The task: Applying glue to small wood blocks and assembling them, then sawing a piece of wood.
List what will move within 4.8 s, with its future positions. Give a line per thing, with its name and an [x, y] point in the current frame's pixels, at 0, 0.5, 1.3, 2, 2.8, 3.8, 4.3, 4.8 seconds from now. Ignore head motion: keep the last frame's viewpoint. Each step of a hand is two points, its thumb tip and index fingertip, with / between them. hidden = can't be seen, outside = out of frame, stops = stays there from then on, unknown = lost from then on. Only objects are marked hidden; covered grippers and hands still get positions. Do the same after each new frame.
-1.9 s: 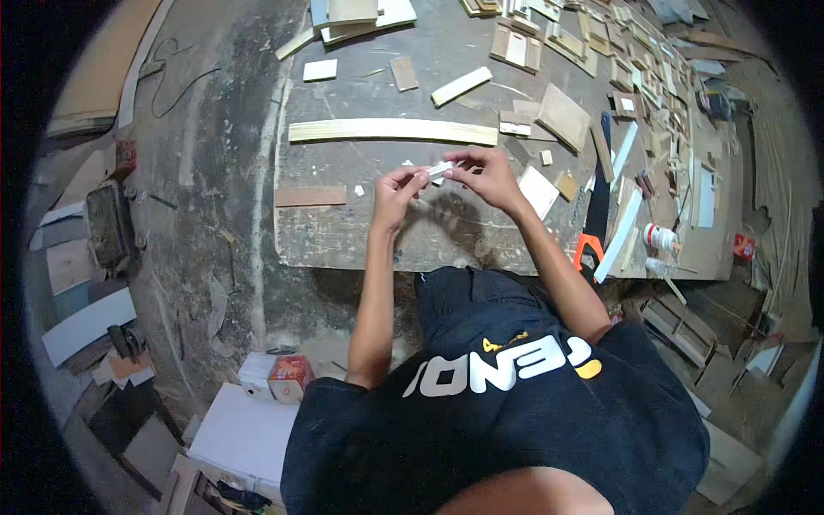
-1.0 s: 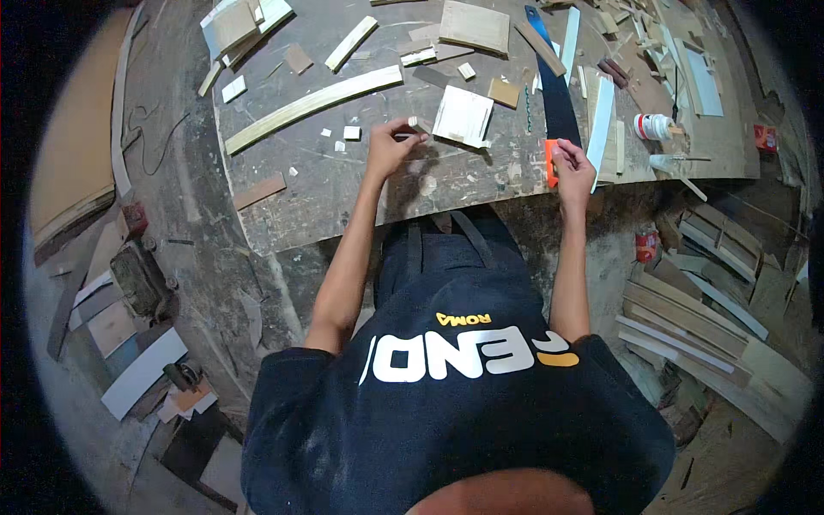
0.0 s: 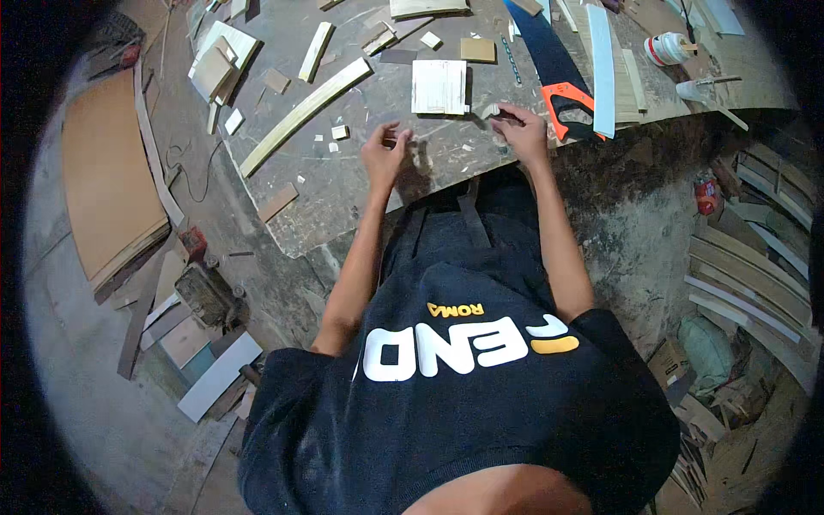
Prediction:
small pale wood block: [491, 111] [480, 110] [478, 109] [479, 106] [477, 104] [464, 129] [436, 165] [398, 167]
left hand: [408, 133]/[399, 126] [412, 151]/[397, 144] [412, 154]/[399, 145] [411, 154]/[399, 144] [411, 155]/[399, 145] [451, 140]/[452, 128] [429, 172]/[429, 171] [398, 172]/[397, 172]
right hand: [493, 121]/[494, 109] [482, 120]/[483, 107] [480, 119]/[483, 106] [481, 117]/[484, 104] [480, 115]/[483, 103] [468, 141]/[460, 131] [455, 175]/[455, 163] [507, 126]/[513, 109]

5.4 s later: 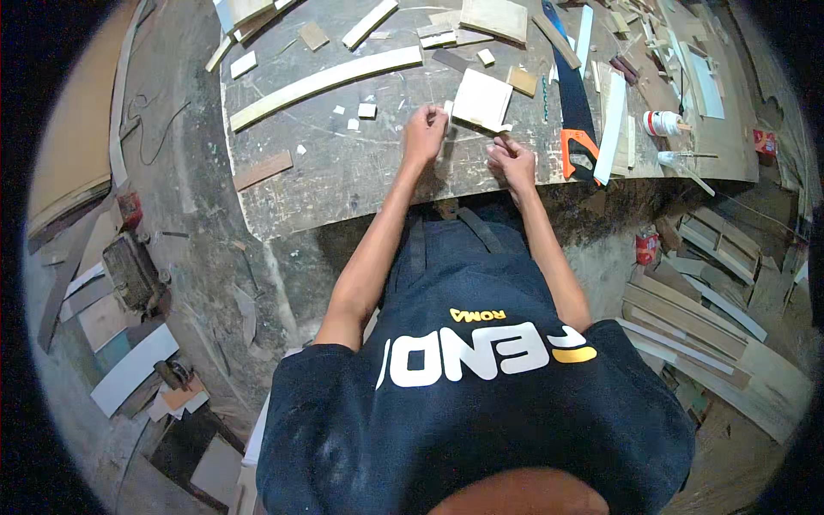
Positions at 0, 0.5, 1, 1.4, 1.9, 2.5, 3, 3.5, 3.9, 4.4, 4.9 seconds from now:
small pale wood block: [448, 111] [460, 105] [457, 105] [459, 105] [458, 104] [459, 104] [431, 112] [364, 158] [341, 181] [313, 219] [265, 276]
hand saw with orange handle: [573, 100] [573, 100] [573, 100] [573, 100] [573, 100] [573, 100] [573, 98] [569, 99] [570, 98] [614, 114] [731, 213]
left hand: [445, 113]/[441, 114] [454, 106]/[449, 109] [452, 107]/[449, 111] [453, 107]/[449, 110] [453, 105]/[449, 110] [453, 106]/[451, 112] [426, 112]/[425, 115] [360, 152]/[365, 159] [333, 177]/[338, 185] [308, 220]/[312, 219] [256, 279]/[269, 271]
right hand: [489, 149]/[497, 138] [490, 143]/[498, 135] [486, 143]/[495, 144] [485, 141]/[493, 142] [484, 142]/[495, 142] [483, 143]/[496, 137] [532, 159]/[551, 143] [569, 177]/[575, 161] [560, 153]/[574, 142] [629, 147]/[621, 163] [715, 360]/[676, 359]

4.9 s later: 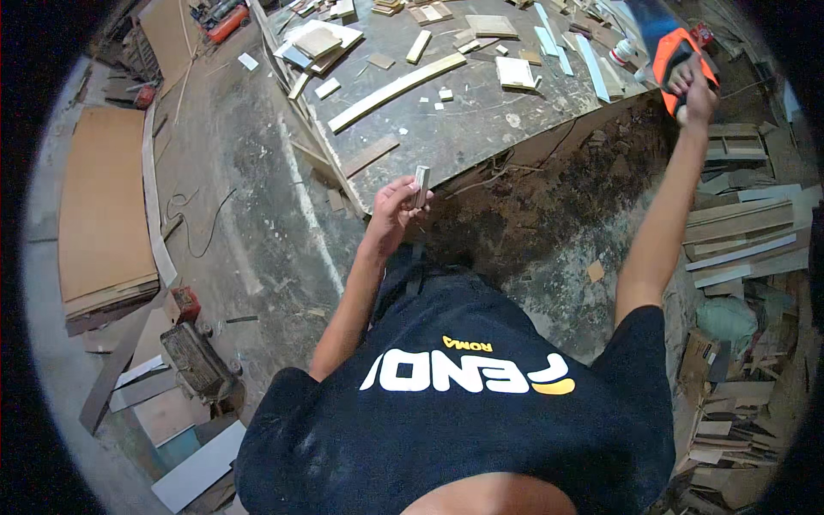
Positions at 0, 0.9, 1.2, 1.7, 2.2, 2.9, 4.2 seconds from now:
small pale wood block: [421, 184] [408, 202] [411, 205] stops
hand saw with orange handle: [658, 26] [436, 288] [398, 259] [325, 202] [315, 176] [311, 156] [313, 147]
left hand: [414, 185]/[422, 182] [398, 208]/[404, 193] [401, 212]/[411, 199] [404, 210]/[414, 206] stops
right hand: [697, 55]/[691, 78] [459, 348]/[437, 361] [397, 324]/[387, 329] [326, 274]/[321, 281] [316, 250]/[307, 258] [318, 234]/[308, 244] [325, 227]/[313, 238]

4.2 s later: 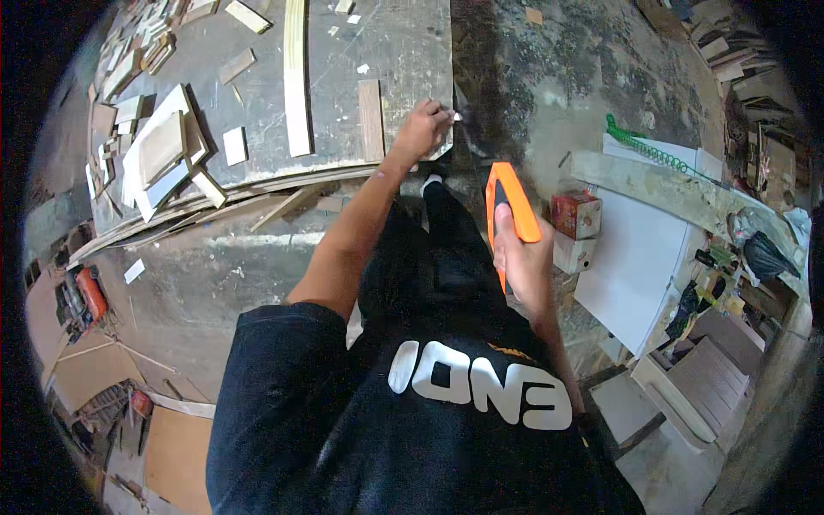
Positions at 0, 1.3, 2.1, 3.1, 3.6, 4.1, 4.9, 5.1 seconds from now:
left hand: [451, 122]/[452, 115] [433, 102]/[429, 102] [431, 100]/[426, 105] [442, 123]/[439, 118] [444, 125]/[442, 120] [450, 125]/[447, 119] stops
right hand: [504, 205]/[503, 227] [513, 200]/[517, 234] [504, 201]/[506, 236] [505, 210]/[505, 240] [502, 211]/[502, 242] [503, 210]/[505, 242] [506, 220]/[508, 251] [507, 220]/[507, 250]

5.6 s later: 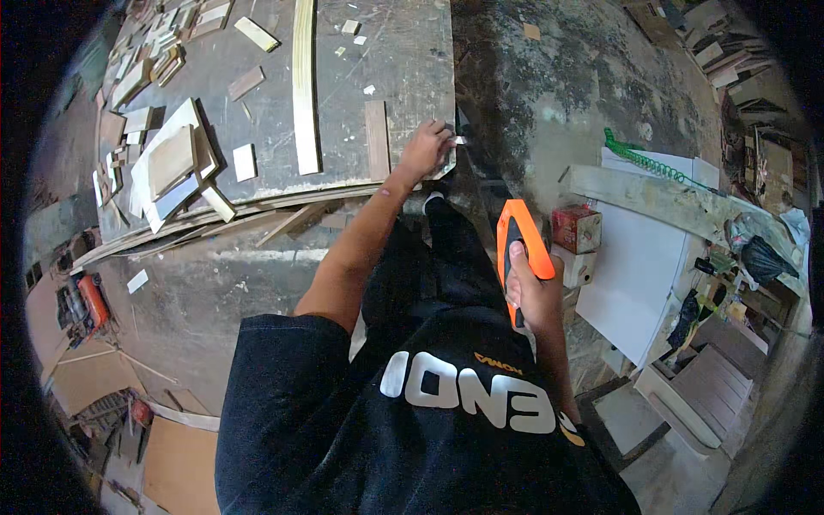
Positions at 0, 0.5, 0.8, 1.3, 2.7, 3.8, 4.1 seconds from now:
hand saw with orange handle: [494, 185] [493, 160] [479, 151] [482, 155] [478, 149] [486, 149] [485, 148]
right hand: [513, 243]/[518, 274] [504, 213]/[504, 235] [486, 197]/[488, 222] [487, 202]/[493, 230] [487, 189]/[489, 211] [495, 196]/[503, 210] [499, 189]/[497, 206]

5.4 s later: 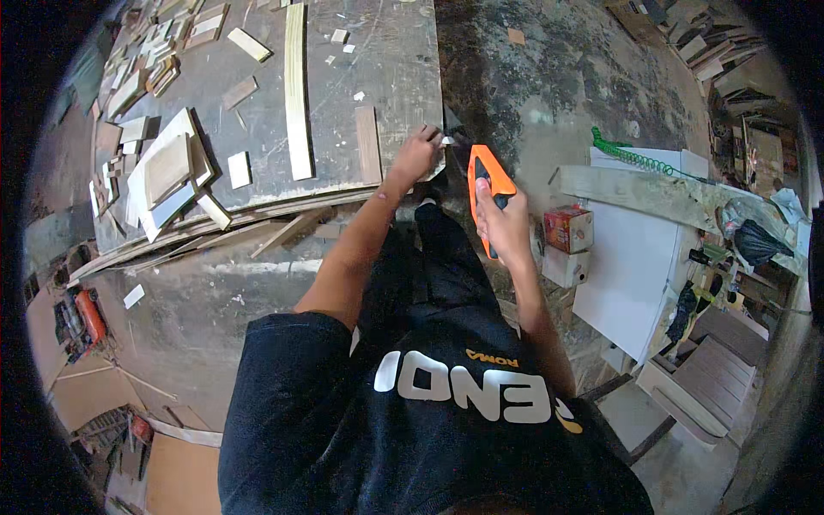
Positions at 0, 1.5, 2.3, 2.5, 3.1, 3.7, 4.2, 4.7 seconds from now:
right hand: [478, 182]/[480, 195] [477, 171]/[481, 193] [475, 174]/[478, 187] [471, 169]/[472, 179] [464, 166]/[466, 175] [469, 173]/[472, 187] [468, 170]/[470, 180] [467, 170]/[469, 180]

